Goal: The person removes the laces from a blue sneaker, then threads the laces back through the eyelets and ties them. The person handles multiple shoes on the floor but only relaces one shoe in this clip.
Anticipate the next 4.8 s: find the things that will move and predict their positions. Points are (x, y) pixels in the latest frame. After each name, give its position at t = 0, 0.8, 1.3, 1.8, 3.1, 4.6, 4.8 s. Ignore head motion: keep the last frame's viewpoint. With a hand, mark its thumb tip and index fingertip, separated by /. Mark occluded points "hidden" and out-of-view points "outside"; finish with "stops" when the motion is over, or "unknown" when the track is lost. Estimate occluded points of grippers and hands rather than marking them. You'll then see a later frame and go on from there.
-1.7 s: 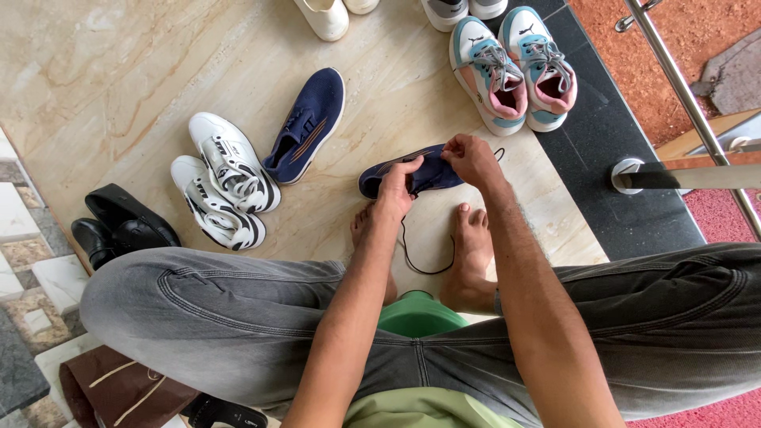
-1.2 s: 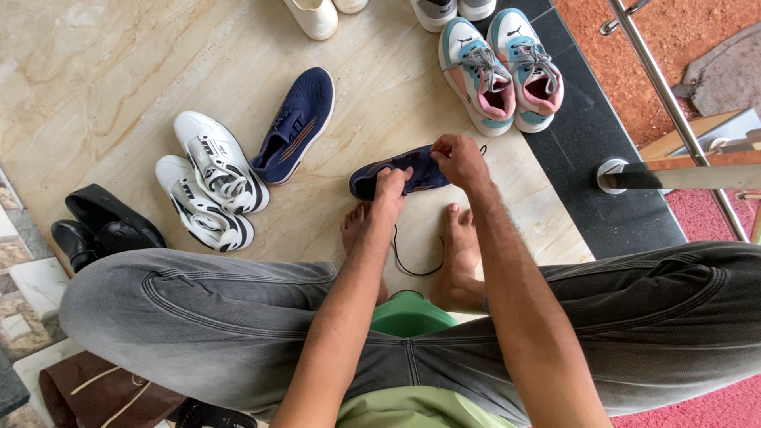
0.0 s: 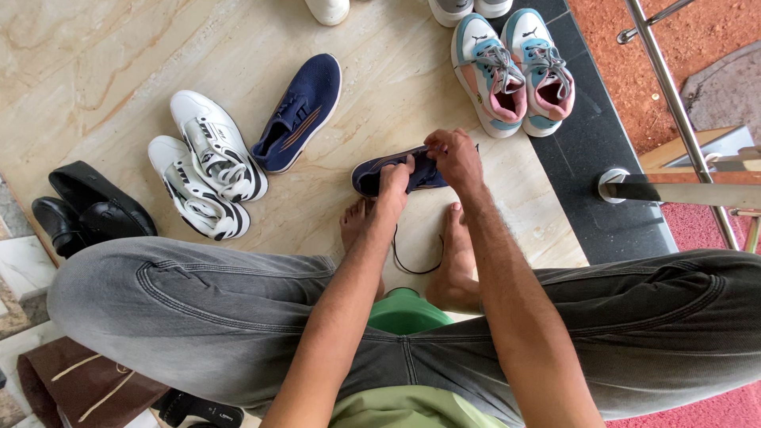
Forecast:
navy blue sneaker: (417, 168) (414, 169) (412, 172) (412, 171) (410, 196) stops
black shoelace: (396, 232) (394, 234) (391, 235) (381, 223) (417, 192) (436, 185) (435, 186)
left hand: (413, 155)/(415, 163) (413, 162)/(416, 165) (414, 160)/(416, 166) (414, 150)/(414, 168) (407, 103)/(411, 110) (428, 90)/(443, 79) (440, 102)/(430, 77)
right hand: (432, 155)/(428, 143) (429, 158)/(418, 152) (420, 152)/(418, 147) (409, 137)/(410, 136) (409, 216)/(423, 215) (471, 145)/(471, 134) (462, 132)/(464, 111)

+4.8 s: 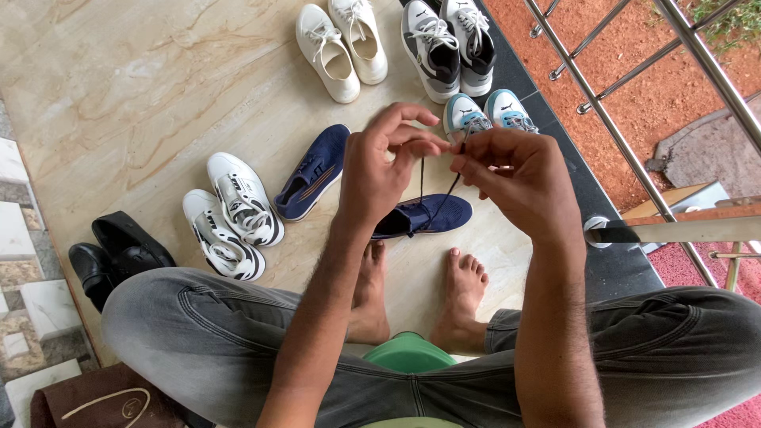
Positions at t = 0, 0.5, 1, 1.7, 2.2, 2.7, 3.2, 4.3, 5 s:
black shoelace: (436, 207) (436, 197) (437, 202) (439, 201) (431, 223) (432, 183) (444, 203) (440, 196) (442, 196)
left hand: (437, 140)/(429, 121) (436, 137)/(430, 134) (461, 162)/(453, 126) (461, 162)/(454, 140) (447, 143)/(445, 130) (453, 150)/(453, 138) (464, 162)/(460, 139) (464, 164)/(458, 137) (466, 152)/(456, 128)
right hand: (456, 163)/(457, 147) (449, 167)/(451, 152) (454, 167)/(459, 153) (459, 167)/(467, 155) (471, 256)/(463, 256) (467, 199)/(464, 189) (469, 177)/(476, 159) (461, 159)/(478, 146) (465, 167)/(478, 154)

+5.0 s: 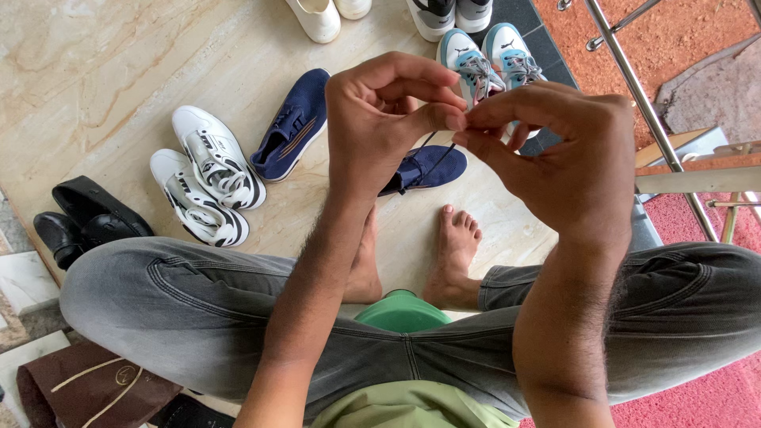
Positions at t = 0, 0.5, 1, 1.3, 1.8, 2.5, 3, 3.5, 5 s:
black shoelace: (434, 163) (434, 163) (473, 191) (476, 192) (435, 200) (443, 124) (450, 113) (430, 148) (436, 146)
left hand: (463, 110)/(451, 80) (475, 123)/(466, 90) (484, 117)/(483, 101) (482, 115)/(481, 95) (445, 93)/(432, 42) (450, 204)/(440, 198) (436, 147)/(435, 164) (444, 111)/(450, 113) (459, 108)/(445, 101)
right hand: (461, 129)/(477, 112) (461, 124)/(513, 83) (555, 175)/(563, 143) (467, 147)/(463, 119) (474, 106)/(466, 96) (475, 81)/(474, 75) (466, 79)/(471, 78) (465, 89)/(470, 79) (448, 105)/(455, 92)

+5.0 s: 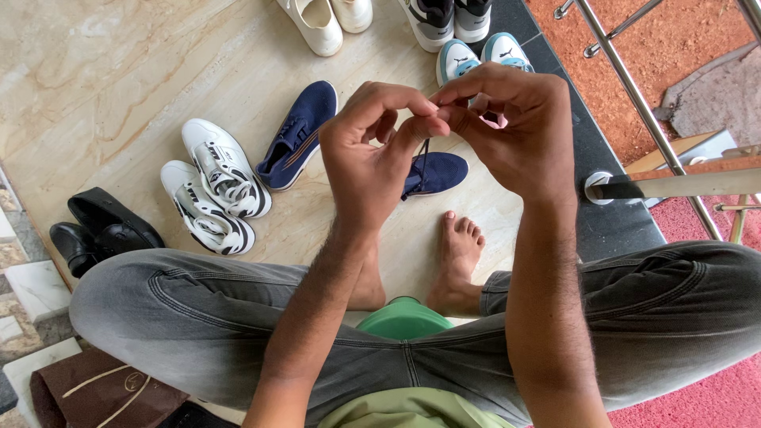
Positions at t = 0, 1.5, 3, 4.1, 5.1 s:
black shoelace: (424, 155) (429, 163) (432, 191) (427, 189) (414, 136)
left hand: (444, 117)/(431, 112) (456, 125)/(438, 115) (400, 164)/(386, 188) (414, 166)/(402, 187) (401, 177)/(395, 182)
right hand: (436, 115)/(442, 102) (443, 127)/(449, 105) (464, 79)/(466, 73) (478, 69)/(481, 66) (511, 56)/(509, 47)

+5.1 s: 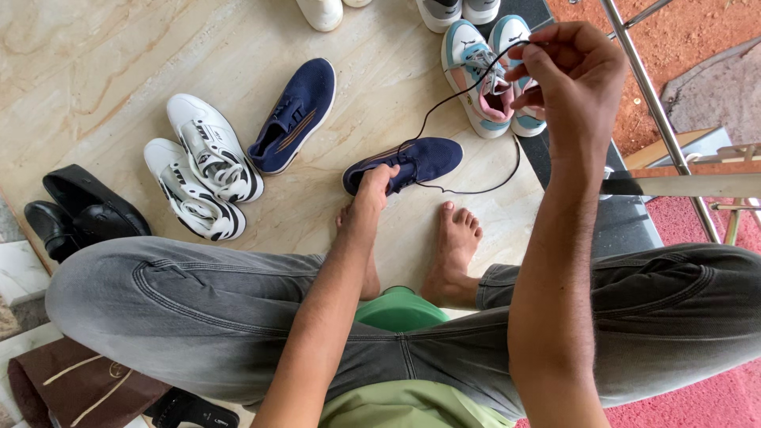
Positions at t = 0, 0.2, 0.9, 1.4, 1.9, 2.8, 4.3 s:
black shoelace: (423, 126) (425, 125) (426, 125) (431, 182) (423, 183) (430, 181) (424, 177)
left hand: (399, 165)/(392, 169) (402, 166)/(397, 166) (414, 187)/(401, 168) (406, 176)/(393, 162) stops
right hand: (534, 45)/(533, 35) (538, 44)/(536, 38) (531, 47)/(533, 33) (502, 118)/(500, 117) (458, 168)/(448, 163) (440, 166)/(439, 159) (427, 154)/(422, 155)

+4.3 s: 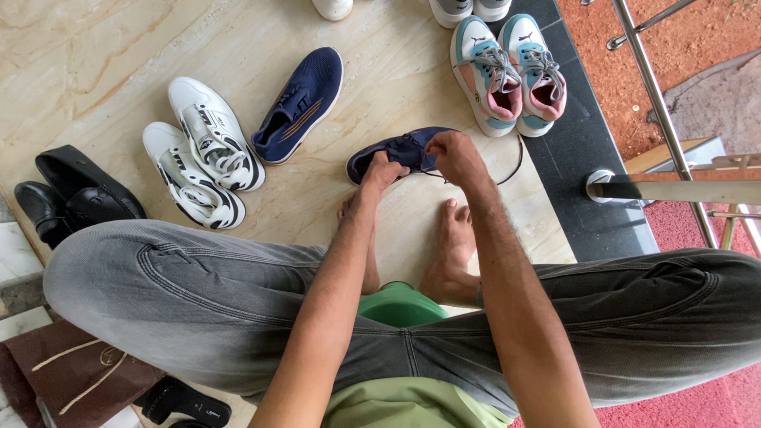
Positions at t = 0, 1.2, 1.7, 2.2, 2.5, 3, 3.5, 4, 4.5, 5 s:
black shoelace: (430, 174) (420, 161) (421, 161) (421, 160) (421, 160) (407, 177) (410, 189) (407, 190) (412, 177) (425, 162)
right hand: (434, 150)/(429, 151) (409, 174)/(427, 172) (414, 169)/(432, 170) (415, 167)/(429, 163) (414, 168)/(432, 165) (411, 167)/(427, 166) (432, 167)/(440, 156) (420, 167)/(413, 163) (425, 158)/(422, 153) (491, 92)/(496, 93)

